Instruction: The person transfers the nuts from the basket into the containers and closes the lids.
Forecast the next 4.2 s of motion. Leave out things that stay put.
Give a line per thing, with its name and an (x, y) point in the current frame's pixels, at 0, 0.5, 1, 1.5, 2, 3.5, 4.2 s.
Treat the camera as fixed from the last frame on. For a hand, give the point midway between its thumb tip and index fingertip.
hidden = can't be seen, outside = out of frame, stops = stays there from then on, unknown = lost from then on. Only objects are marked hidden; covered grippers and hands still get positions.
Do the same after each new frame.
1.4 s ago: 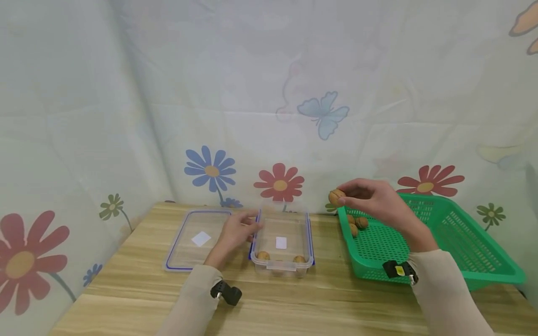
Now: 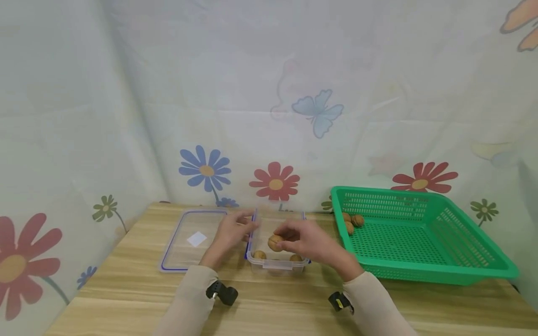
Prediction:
light brown walnut: (275, 243) (267, 253) (266, 254) (265, 255) (266, 254) (260, 252) (260, 252)
right hand: (270, 239) (262, 250) (262, 251) (261, 248) (263, 250) (316, 190) (343, 188)

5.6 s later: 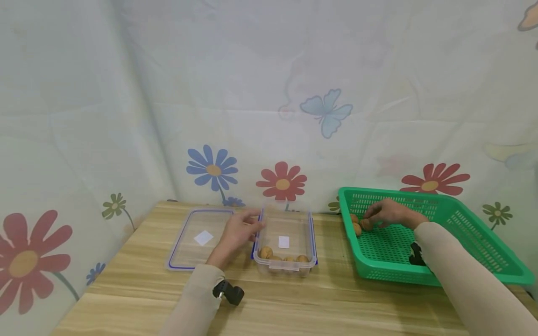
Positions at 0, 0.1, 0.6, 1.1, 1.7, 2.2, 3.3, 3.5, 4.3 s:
dark brown walnut: (366, 224) (367, 225) (363, 199) (345, 186) (309, 208) (292, 223) (281, 243) (281, 246) (279, 248)
right hand: (358, 219) (358, 220) (354, 197) (338, 183) (304, 205) (288, 220) (275, 240) (275, 243) (276, 245)

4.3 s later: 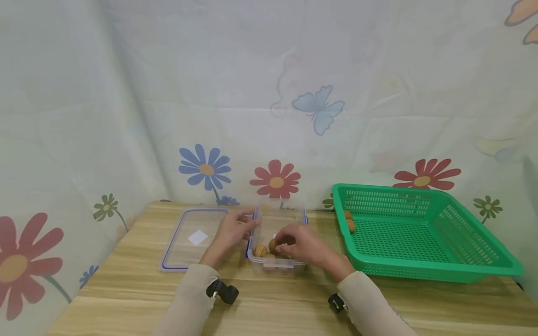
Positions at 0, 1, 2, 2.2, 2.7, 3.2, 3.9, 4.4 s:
right hand: (270, 244) (284, 219) (337, 180) (340, 187) (344, 203) (341, 218) (342, 225) (344, 219)

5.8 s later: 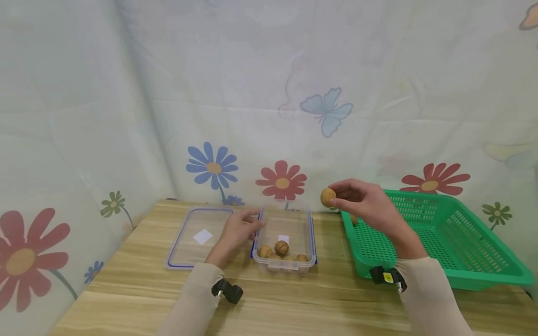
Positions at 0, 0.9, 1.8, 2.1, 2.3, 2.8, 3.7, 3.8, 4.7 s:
golden brown walnut: (328, 197) (301, 226) (297, 240) (296, 241) (296, 242) (295, 246) stops
right hand: (324, 196) (297, 224) (290, 237) (288, 239) (287, 240) (286, 244) (287, 240) (288, 237) (318, 201)

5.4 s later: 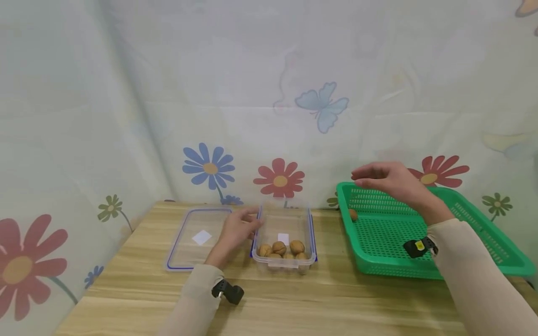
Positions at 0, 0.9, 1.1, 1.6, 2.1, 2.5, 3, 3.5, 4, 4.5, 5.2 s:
brown walnut: (353, 215) (353, 215) (353, 215) (354, 216) (358, 220) (359, 202) (351, 186) (329, 193) (307, 206) (295, 216) (287, 224)
right hand: (347, 179) (348, 201) (347, 203) (346, 213) (348, 215) (348, 199) (343, 183) (323, 191) (303, 204) (290, 214) (281, 221)

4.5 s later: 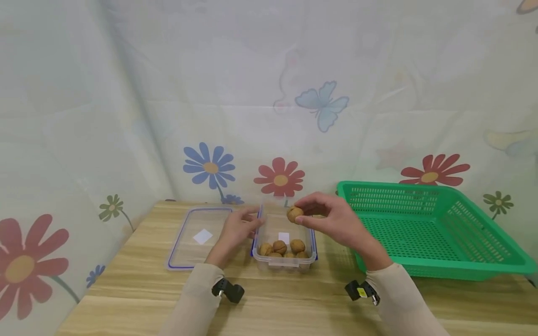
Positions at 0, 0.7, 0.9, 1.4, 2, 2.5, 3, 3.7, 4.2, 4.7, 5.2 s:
brown walnut: (295, 215) (287, 223) (287, 226) (287, 235) (287, 236) (287, 237) (291, 219) (294, 217) stops
left hand: (256, 213) (257, 213) (257, 213) (257, 213) (257, 213) (257, 213) (257, 213) (248, 204) (213, 203) (183, 207) (176, 215)
right hand: (290, 213) (281, 220) (280, 223) (279, 232) (279, 234) (280, 234) (288, 221) (284, 213) (255, 214) (225, 214) (216, 218)

